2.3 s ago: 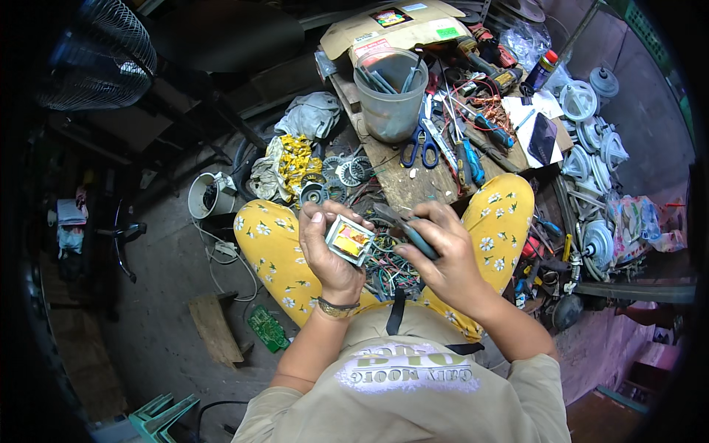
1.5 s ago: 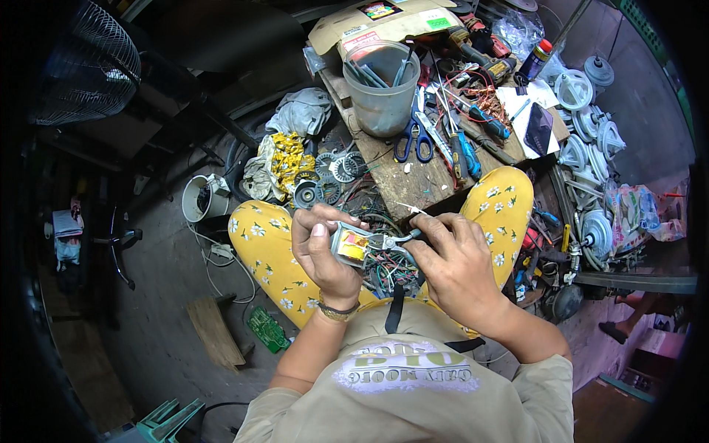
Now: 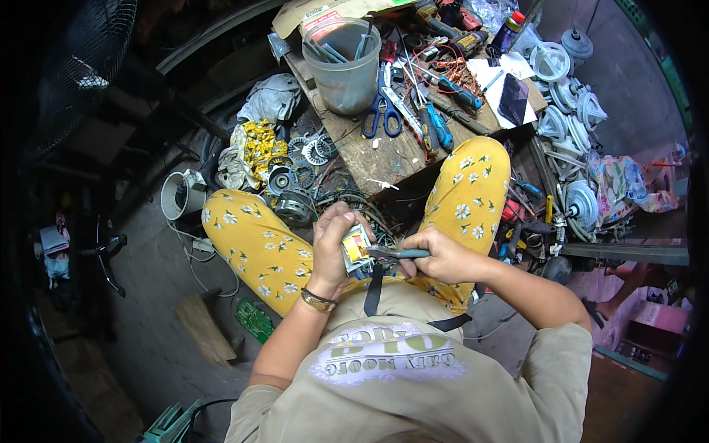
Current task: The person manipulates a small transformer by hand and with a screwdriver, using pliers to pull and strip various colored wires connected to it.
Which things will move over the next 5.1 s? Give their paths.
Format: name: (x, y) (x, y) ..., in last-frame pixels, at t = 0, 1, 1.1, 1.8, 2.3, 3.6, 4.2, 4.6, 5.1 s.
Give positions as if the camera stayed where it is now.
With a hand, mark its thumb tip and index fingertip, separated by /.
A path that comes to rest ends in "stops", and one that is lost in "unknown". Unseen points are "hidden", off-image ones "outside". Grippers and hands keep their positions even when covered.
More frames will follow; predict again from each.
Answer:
small transformer with yellow tape: (356, 248) (367, 240) (369, 242) (366, 256) (364, 243) (373, 257) (366, 254) (368, 255) (377, 254)
cutting pliers with teal-gray handles: (397, 254) (395, 230) (397, 232) (406, 248) (433, 220) (386, 239) (408, 238) stops
left hand: (347, 209)/(347, 220) (351, 205)/(361, 215) (354, 204)/(364, 217) (364, 213)/(370, 233) (351, 209)/(363, 207) (348, 210)/(369, 206) (340, 206)/(367, 207) (344, 205)/(368, 208) (353, 206)/(373, 209)
right hand: (415, 264)/(408, 271) (416, 240)/(411, 224) (420, 240)/(416, 229) (421, 268)/(406, 271) (441, 238)/(436, 224) (390, 252)/(390, 239) (433, 246)/(424, 234) (431, 251)/(422, 240) (433, 252)/(429, 243)

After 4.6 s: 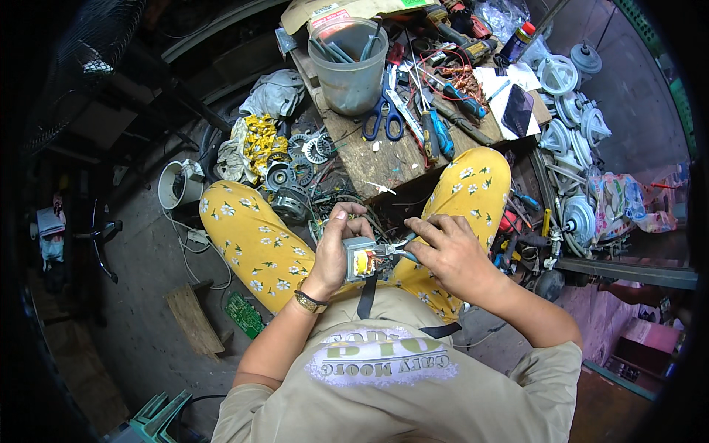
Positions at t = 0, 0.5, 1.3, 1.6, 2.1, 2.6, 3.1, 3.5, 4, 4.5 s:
small transformer with yellow tape: (361, 259) (370, 259) (361, 246) (361, 242) (367, 247) (382, 235) (405, 248) (407, 255) (390, 232) (384, 236)
cutting pliers with teal-gray handles: (401, 248) (402, 247) (422, 217) (395, 230) (402, 228) (434, 209) (437, 208) (438, 209) (435, 207) (436, 200)
left hand: (340, 208)/(364, 212) (350, 209)/(369, 213) (335, 200)/(362, 201) (329, 207)/(353, 194) (343, 216)/(356, 204) (405, 262)/(384, 206) (424, 267)/(406, 208) (423, 269)/(410, 229) (415, 258)/(387, 210) (383, 245)/(381, 208)
right hand: (424, 260)/(416, 248) (427, 261)/(423, 251) (415, 239)/(411, 231) (384, 250)/(389, 239) (387, 246)/(391, 241) (413, 230)/(412, 227) (423, 232)/(418, 228) (424, 235)/(421, 231) (421, 228)/(417, 225) (426, 222)/(411, 207)

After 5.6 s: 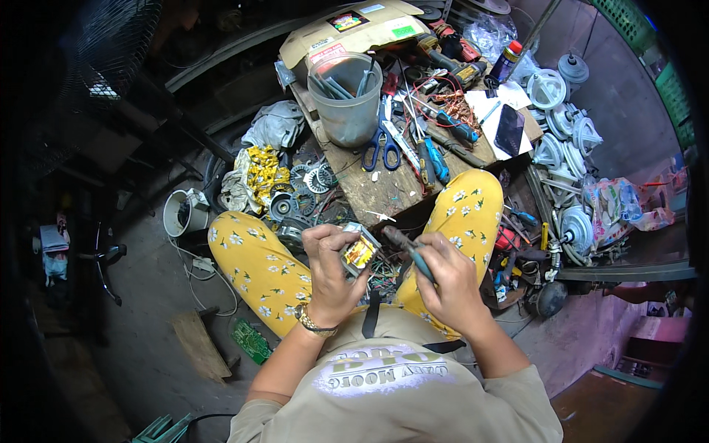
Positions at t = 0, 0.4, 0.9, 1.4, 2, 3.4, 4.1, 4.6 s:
cutting pliers with teal-gray handles: (410, 249) (396, 252) (395, 257) (391, 258) (392, 272) (386, 237) (394, 257) (428, 202)
left hand: (366, 257)/(354, 234) (362, 258)/(359, 242) (368, 257)/(356, 246) (361, 258)/(357, 248) (373, 267)/(348, 254) (313, 234)/(338, 222) (327, 223)/(348, 232) (334, 231)/(355, 233)
right hand: (415, 271)/(412, 255) (423, 274)/(418, 254) (421, 271)/(416, 264) (418, 275)/(406, 263) (402, 295)/(404, 301) (398, 254)/(390, 234) (414, 269)/(405, 275) (441, 226)/(436, 233)

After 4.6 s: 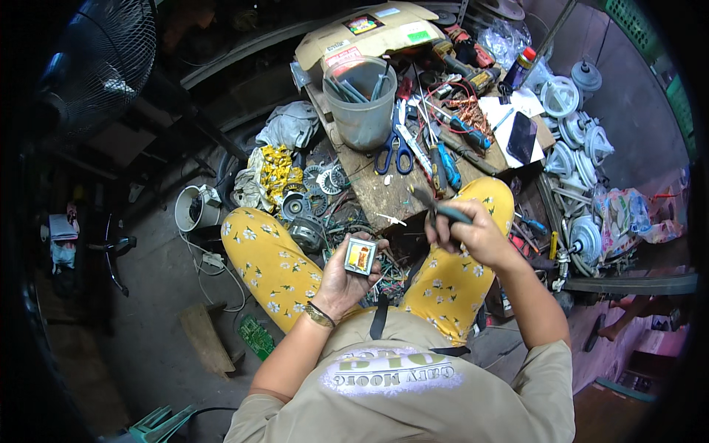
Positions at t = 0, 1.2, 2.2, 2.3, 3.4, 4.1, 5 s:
small transformer with yellow tape: (360, 257) (338, 239) (357, 254) (364, 255) (392, 267) (365, 253) (352, 250)
cutting pliers with teal-gray handles: (439, 208) (380, 200) (411, 224) (404, 225) (423, 220) (407, 225) (390, 239)
left hand: (345, 233)/(366, 235) (347, 250)/(305, 202) (386, 261)/(360, 227) (383, 257)/(368, 226) (399, 282)/(388, 247) (352, 260)/(363, 232) (321, 235)/(353, 225)
right hand: (451, 233)/(445, 239) (354, 242)/(358, 216) (384, 249)/(385, 224) (379, 253)/(379, 229) (414, 249)/(412, 244) (390, 252)/(391, 251) (408, 258)/(394, 233)

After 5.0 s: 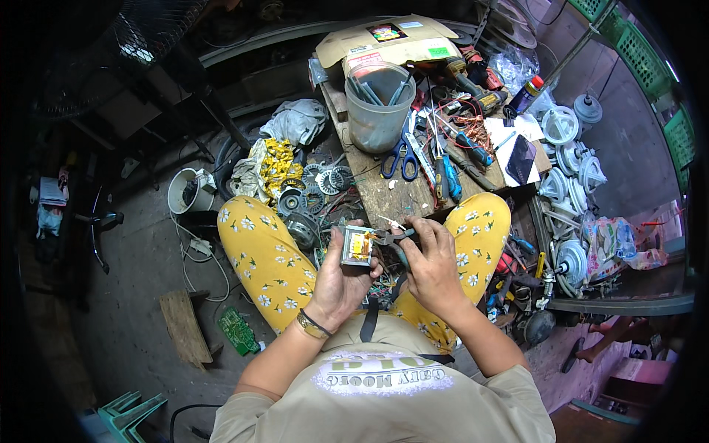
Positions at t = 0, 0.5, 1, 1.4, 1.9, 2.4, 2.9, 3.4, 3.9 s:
cutting pliers with teal-gray handles: (394, 239) (395, 237) (393, 240) (394, 236) (391, 259) (384, 266) (384, 247) (386, 233) (390, 251)
right hand: (410, 260)/(399, 234) (405, 262)/(403, 248) (401, 265)/(400, 241) (410, 253)/(403, 241) (398, 275)/(391, 276) (396, 289)/(395, 292) (398, 269)/(392, 249) (401, 254)/(394, 235) (408, 269)/(392, 244)

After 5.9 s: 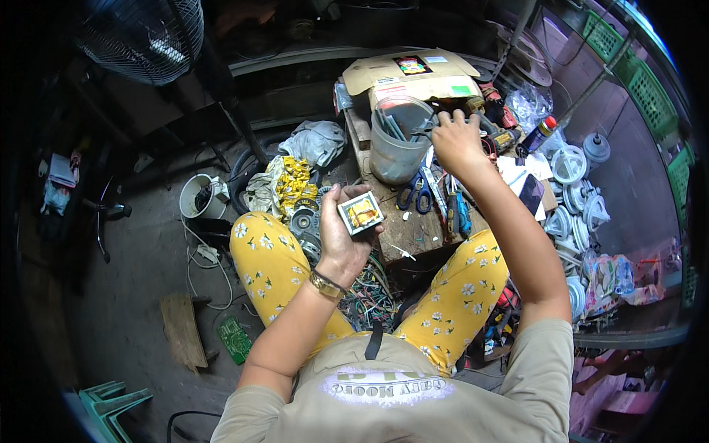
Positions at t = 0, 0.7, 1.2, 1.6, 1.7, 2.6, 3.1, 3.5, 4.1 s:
small transformer with yellow tape: (360, 213) (345, 231) (344, 250) (349, 258) (345, 259) (339, 253) (337, 252) (342, 253) (354, 258)
cutting pliers with teal-gray handles: (432, 125) (388, 242) (383, 255) (381, 263) (381, 265) (377, 258) (383, 254) (379, 257) (385, 258)
left hand: (332, 186)/(363, 189) (314, 215)/(335, 208) (316, 240)/(329, 226) (320, 249)/(331, 234) (319, 254)/(330, 239) (317, 242)/(328, 232) (317, 240)/(328, 232) (322, 240)/(331, 232) (335, 240)/(347, 235)
right hand: (442, 141)/(443, 137) (411, 258)/(407, 236) (408, 275)/(403, 249) (402, 281)/(404, 261) (398, 283)/(400, 264) (391, 271)/(389, 258) (396, 279)/(391, 257) (393, 282)/(391, 256) (400, 275)/(400, 258)

